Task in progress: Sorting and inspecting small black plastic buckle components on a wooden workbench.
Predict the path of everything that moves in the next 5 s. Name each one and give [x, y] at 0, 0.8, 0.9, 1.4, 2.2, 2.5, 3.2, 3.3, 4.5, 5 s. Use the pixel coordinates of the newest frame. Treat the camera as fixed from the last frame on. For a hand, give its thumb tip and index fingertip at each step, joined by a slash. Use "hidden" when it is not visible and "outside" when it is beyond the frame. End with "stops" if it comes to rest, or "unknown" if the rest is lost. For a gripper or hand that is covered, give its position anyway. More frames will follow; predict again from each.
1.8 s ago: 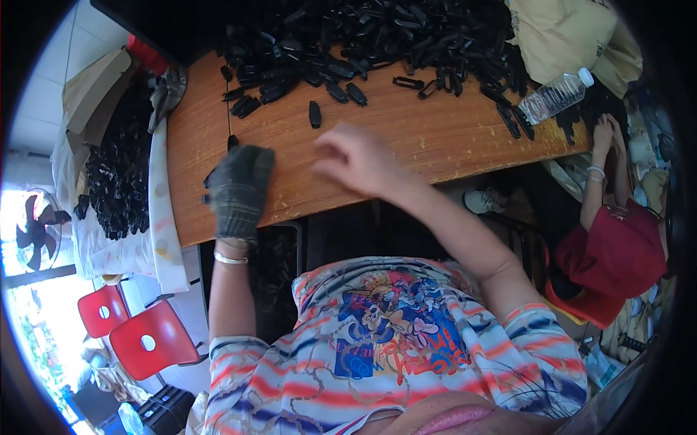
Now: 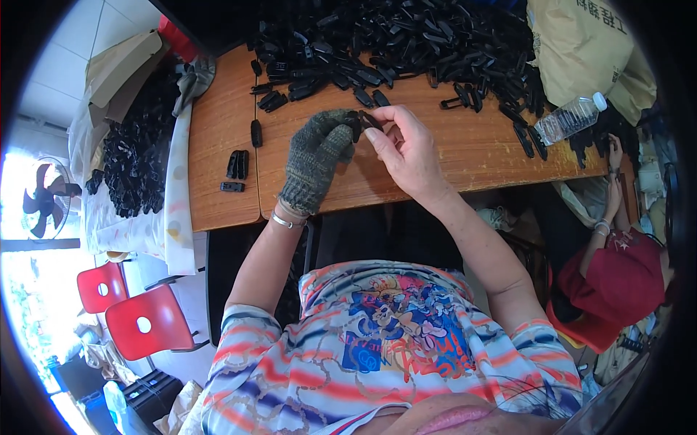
black plastic buckle body: [355, 126] [359, 150] [359, 154] [314, 156] [249, 162] stops
black plastic buckle: hidden hidden hidden hidden [367, 111] [357, 112] [357, 129] [364, 139] [267, 135] [267, 135]
left hand: [348, 128]/[354, 118] [359, 148]/[362, 139] [356, 144]/[360, 140] [326, 114]/[325, 99] [358, 121]/[351, 108] [349, 121]/[354, 113] [361, 135]/[357, 118] [356, 135]/[362, 131] [354, 98]/[347, 87] [354, 120]/[351, 108]
right hand: [368, 133]/[372, 120] [352, 160]/[362, 134] [340, 162]/[351, 140] [386, 77]/[389, 70] [368, 122]/[371, 107] [363, 125]/[365, 110] [366, 143]/[367, 124] [360, 149]/[370, 123] [391, 74]/[390, 65] [410, 115]/[414, 113]

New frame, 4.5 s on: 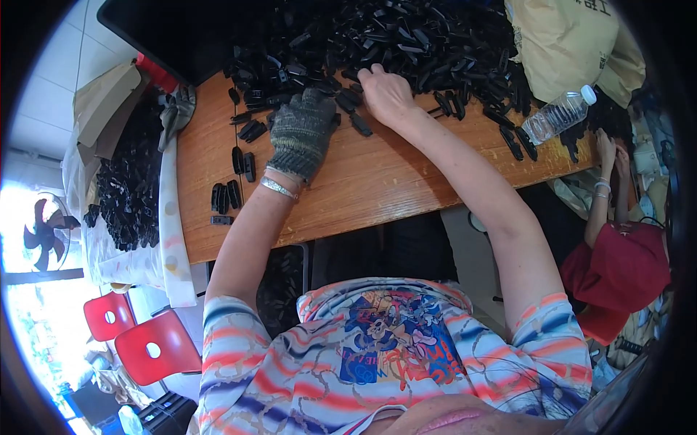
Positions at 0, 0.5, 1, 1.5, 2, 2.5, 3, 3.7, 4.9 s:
black plastic buckle body: hidden [330, 139] [342, 174] [334, 151] [331, 158] [341, 178] [299, 186] [245, 198] [245, 198]
black plastic buckle frame: hidden [382, 134] [385, 148] [355, 141] [351, 149] hidden hidden hidden hidden
black plastic buckle body: [360, 125] [360, 125] [360, 125] [360, 125] [360, 125] [360, 125] [360, 125] hidden [341, 140]
black plastic buckle frame: [437, 112] [437, 112] [437, 112] [437, 112] [437, 112] [437, 112] [437, 112] [427, 121] [356, 141]
left hand: [333, 118]/[325, 107] [334, 141]/[330, 129] [335, 170]/[340, 159] [345, 157]/[344, 142] [340, 158]/[339, 141] [344, 169]/[345, 152] [293, 176]/[288, 164] [366, 141]/[361, 128] [341, 148]/[346, 136]
right hand: [369, 87]/[367, 79] [390, 129]/[395, 127] [391, 152]/[391, 142] [356, 154]/[358, 142] [352, 161]/[352, 146] [352, 171]/[356, 145] [368, 164]/[369, 142] [425, 122]/[424, 113] [356, 153]/[359, 138]

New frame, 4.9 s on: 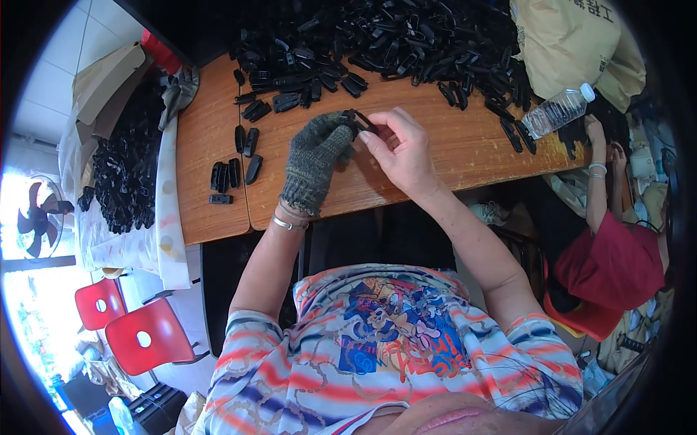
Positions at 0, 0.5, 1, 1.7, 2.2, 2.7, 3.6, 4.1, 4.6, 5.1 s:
black plastic buckle body: [348, 122] [354, 125] [363, 139] hidden hidden [271, 143] stops
black plastic buckle body: hidden hidden hidden hidden hidden [363, 108] [367, 121] [371, 132] stops
black plastic buckle frame: hidden hidden hidden hidden [421, 104] [382, 106] [379, 123] [381, 139] stops
left hand: [348, 130]/[352, 119] [348, 129]/[353, 117] [356, 138]/[359, 123] [301, 148]/[297, 141] [342, 90]/[348, 80] [354, 102]/[361, 95] [378, 134]/[372, 109] [372, 142]/[372, 118] [357, 136]/[359, 120] [362, 138]/[362, 119]
right hand: [362, 135]/[366, 121] [364, 138]/[370, 124] [361, 150]/[367, 134] [394, 131]/[401, 118] [423, 109]/[435, 107] [379, 118]/[385, 101] [377, 139]/[383, 121] [370, 148]/[383, 134] [374, 142]/[380, 127] [373, 146]/[377, 131]

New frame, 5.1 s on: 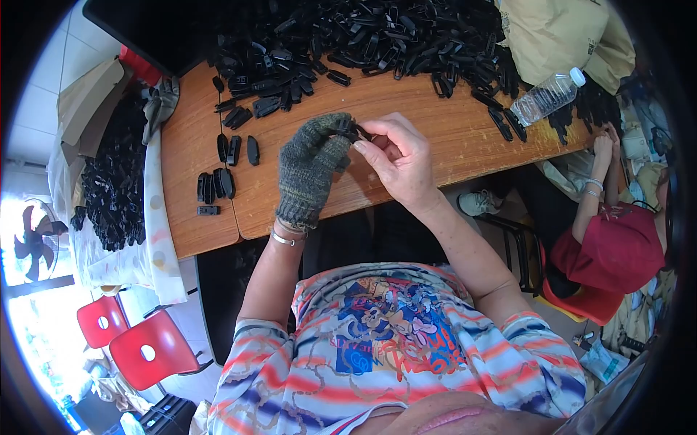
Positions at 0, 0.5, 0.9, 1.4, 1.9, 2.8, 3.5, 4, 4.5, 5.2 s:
black plastic buckle body: [348, 132] [355, 154] [323, 151] [283, 150] [245, 149] stops
black plastic buckle: hidden hidden hidden hidden hidden [311, 113] [317, 117] [332, 144] [321, 162] [286, 186]
left hand: [345, 139]/[344, 118] [348, 150]/[352, 139] [333, 141]/[342, 145] [299, 152]/[296, 147] [267, 113]/[260, 105] [302, 124]/[297, 112] [312, 132]/[310, 116] [323, 142]/[318, 125] [311, 148]/[318, 152] [298, 102]/[287, 91]
right hand: [357, 145]/[359, 130] [350, 158]/[360, 127] [325, 167]/[333, 146] [436, 85]/[446, 77] [384, 101]/[396, 97] [313, 121]/[312, 103] [320, 131]/[323, 115] [329, 153]/[327, 135] [303, 177]/[306, 145] [368, 111]/[383, 103]

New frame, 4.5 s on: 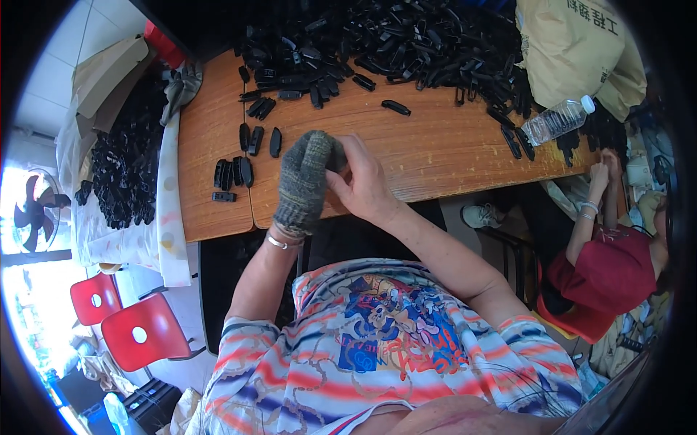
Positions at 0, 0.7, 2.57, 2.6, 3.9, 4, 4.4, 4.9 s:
black plastic buckle: [340, 161] [303, 181] stops
black plastic buckle frame: [395, 107] hidden [353, 156] [350, 156] hidden hidden hidden hidden
black plastic buckle frame: hidden hidden hidden hidden [397, 135] [396, 137] [385, 121] [373, 116]
black plastic buckle body: hidden hidden hidden hidden hidden hidden [348, 98] [360, 113]
left hand: [334, 146]/[339, 151] [321, 101]/[311, 89] [345, 143]/[350, 140] [346, 145]/[351, 144] [336, 102]/[327, 95] [336, 106]/[327, 98] [352, 110]/[350, 97] [362, 122]/[360, 103]
right hand: [322, 174]/[327, 143] [387, 116]/[401, 110] [337, 163]/[349, 144] [333, 167]/[344, 151] [406, 130]/[407, 129] [405, 133]/[407, 130] [384, 132]/[389, 122] [370, 126]/[376, 114]

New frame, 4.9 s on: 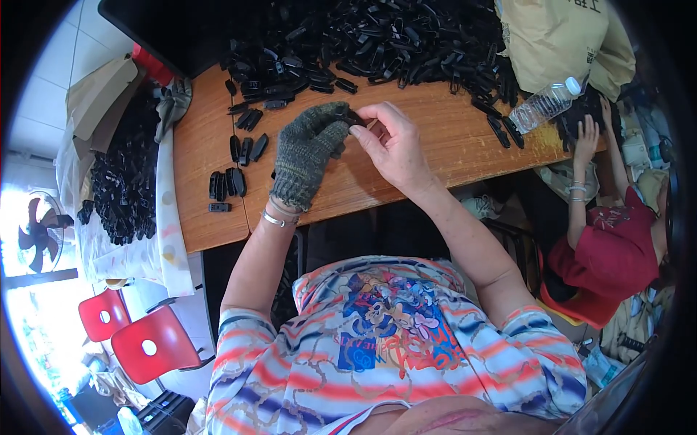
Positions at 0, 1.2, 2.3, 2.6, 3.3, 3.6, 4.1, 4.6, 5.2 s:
black plastic buckle body: hidden hidden [343, 112] [355, 114] [355, 121] [355, 125] [347, 150] [338, 149] [338, 149]
black plastic buckle frame: hidden hidden [394, 95] [367, 102] [369, 122] hidden hidden hidden hidden
black plastic buckle frame: hidden hidden hidden hidden [405, 101] [405, 101] [405, 101] [401, 104] [374, 126]
left hand: [345, 125]/[343, 107] [312, 113]/[310, 98] [335, 113]/[339, 104] [345, 113]/[351, 104] [347, 126]/[347, 108] [354, 134]/[351, 114] [347, 140]/[350, 140] [340, 122]/[332, 115] [324, 100]/[318, 97]
right hand: [355, 129]/[359, 117] [382, 83]/[377, 77] [390, 97]/[393, 87] [371, 112]/[374, 106] [362, 131]/[365, 112] [358, 137]/[362, 120] [330, 161]/[340, 140] [403, 95]/[420, 102] [373, 138]/[381, 130]

